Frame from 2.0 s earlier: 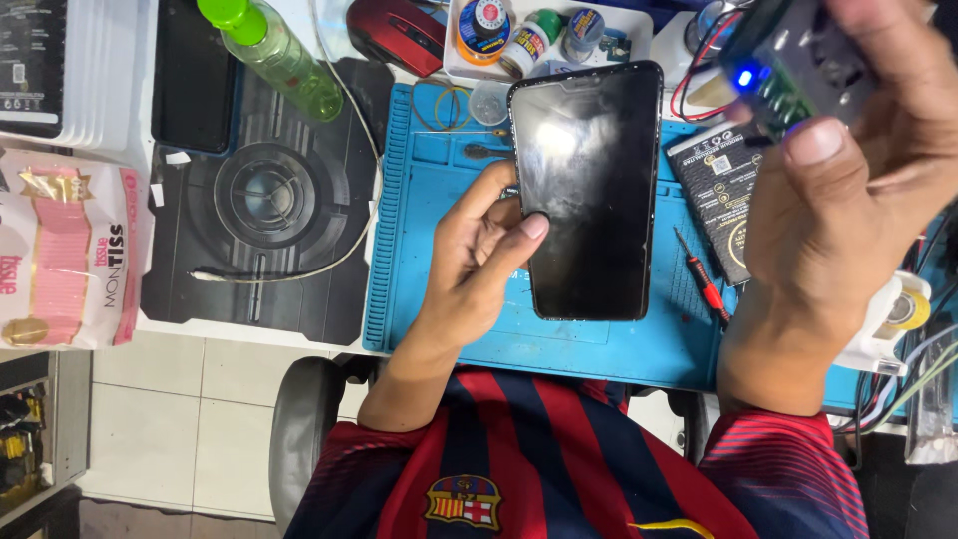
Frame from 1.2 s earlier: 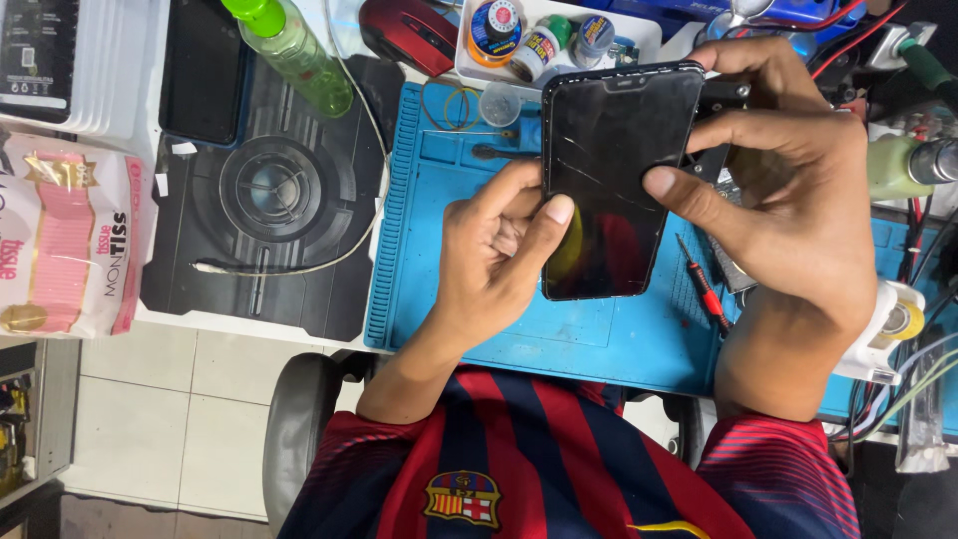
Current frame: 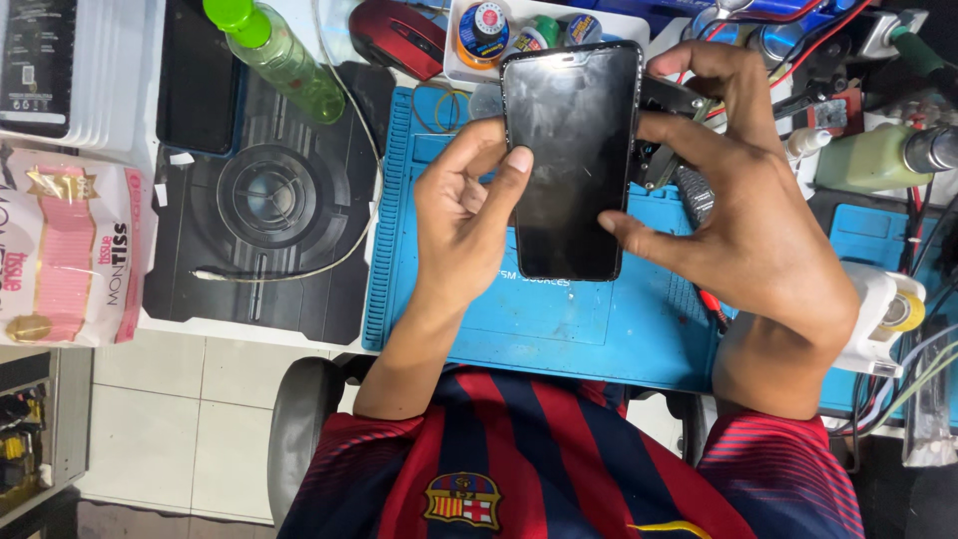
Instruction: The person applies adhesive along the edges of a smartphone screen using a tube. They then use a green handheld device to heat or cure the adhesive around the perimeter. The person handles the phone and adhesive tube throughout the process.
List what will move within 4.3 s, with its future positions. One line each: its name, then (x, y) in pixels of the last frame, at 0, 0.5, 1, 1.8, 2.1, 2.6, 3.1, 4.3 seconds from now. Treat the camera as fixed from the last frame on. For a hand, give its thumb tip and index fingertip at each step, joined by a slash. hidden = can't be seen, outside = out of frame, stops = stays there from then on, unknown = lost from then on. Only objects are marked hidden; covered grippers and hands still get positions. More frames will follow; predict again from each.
black smartphone: (570, 159) (570, 191) (596, 188) (607, 143) (583, 129) (556, 123) (540, 129) (565, 210)
green UV curing lamp with fan: (666, 127) (865, 114) (711, 148) (702, 159) (659, 183) (699, 187) (715, 253) (867, 226)
left hand: (522, 160)/(532, 136) (522, 160)/(542, 142) (571, 188)/(579, 137) (590, 220)/(554, 126) (570, 202)/(492, 111) (543, 176)/(398, 90) (524, 177)/(403, 85) (551, 277)/(526, 229)
right hand: (614, 232)/(633, 141) (783, 215)/(870, 110) (681, 250)/(760, 111) (672, 239)/(728, 42) (612, 271)/(705, 131) (621, 298)/(716, 179) (628, 281)/(725, 183) (694, 266)/(750, 172)

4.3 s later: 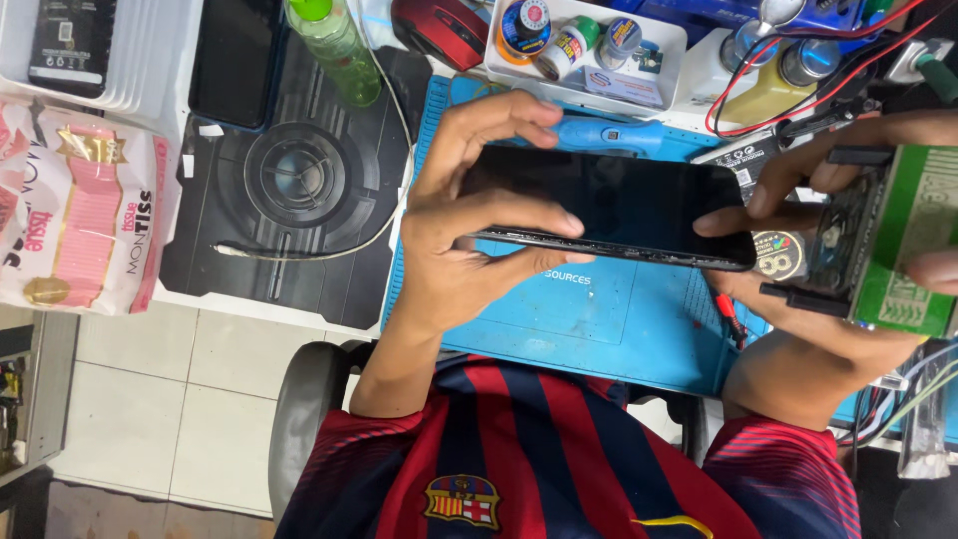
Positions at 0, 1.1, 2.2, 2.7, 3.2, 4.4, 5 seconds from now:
black smartphone: (606, 207) (613, 190) (611, 202) (605, 198) (568, 172) (577, 137) (620, 209)
green UV curing lamp with fan: (903, 240) (799, 268) (773, 244) (773, 234) (753, 258) (832, 248) (875, 210)
left hand: (590, 270)/(574, 220) (600, 257)/(605, 227) (594, 261)/(592, 230) (595, 255)/(569, 179) (584, 201)/(442, 102) (544, 152)/(538, 151) (580, 180)/(574, 196)
right hand: (726, 270)/(789, 182) (705, 265)/(763, 233) (669, 263)/(752, 222) (672, 258)/(771, 224) (633, 222)/(741, 195) (660, 310)/(795, 212) (712, 312)/(879, 165)

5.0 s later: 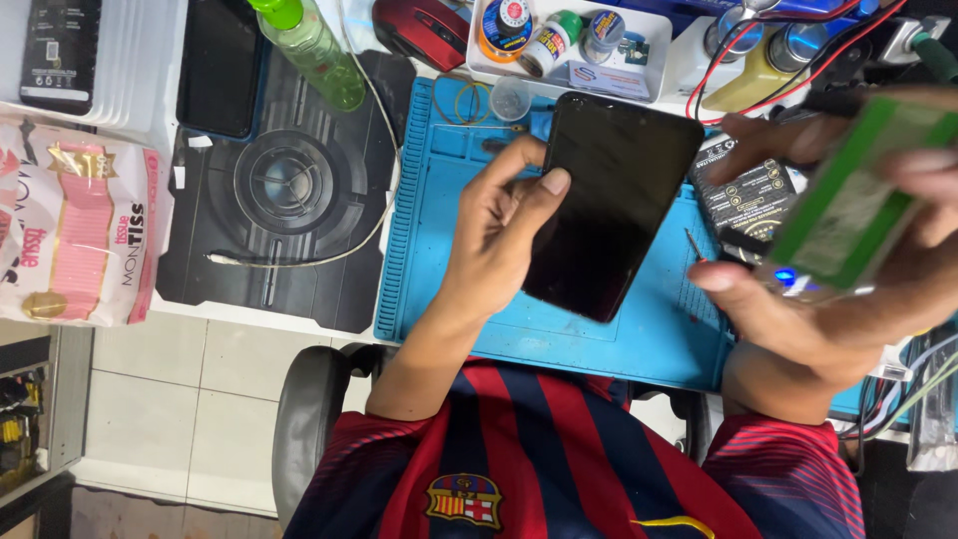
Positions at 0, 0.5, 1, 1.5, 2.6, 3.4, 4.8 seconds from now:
black smartphone: (606, 204) (601, 223) (609, 234) (608, 196) (614, 151) (618, 170) (613, 174)
green UV curing lamp with fan: (861, 198) (882, 190) (827, 189) (811, 165) (795, 144) (680, 227) (682, 200)
left hand: (564, 176)/(560, 192) (587, 233)/(603, 164) (609, 279)/(621, 187) (592, 226)/(590, 163) (596, 221)/(577, 146) (593, 202)/(597, 165) (587, 197)/(595, 165)
right hand: (699, 307)/(864, 150) (735, 342)/(929, 130) (728, 341)/(933, 91) (704, 306)/(904, 87) (700, 266)/(884, 56) (670, 279)/(701, 157) (651, 261)/(689, 125)

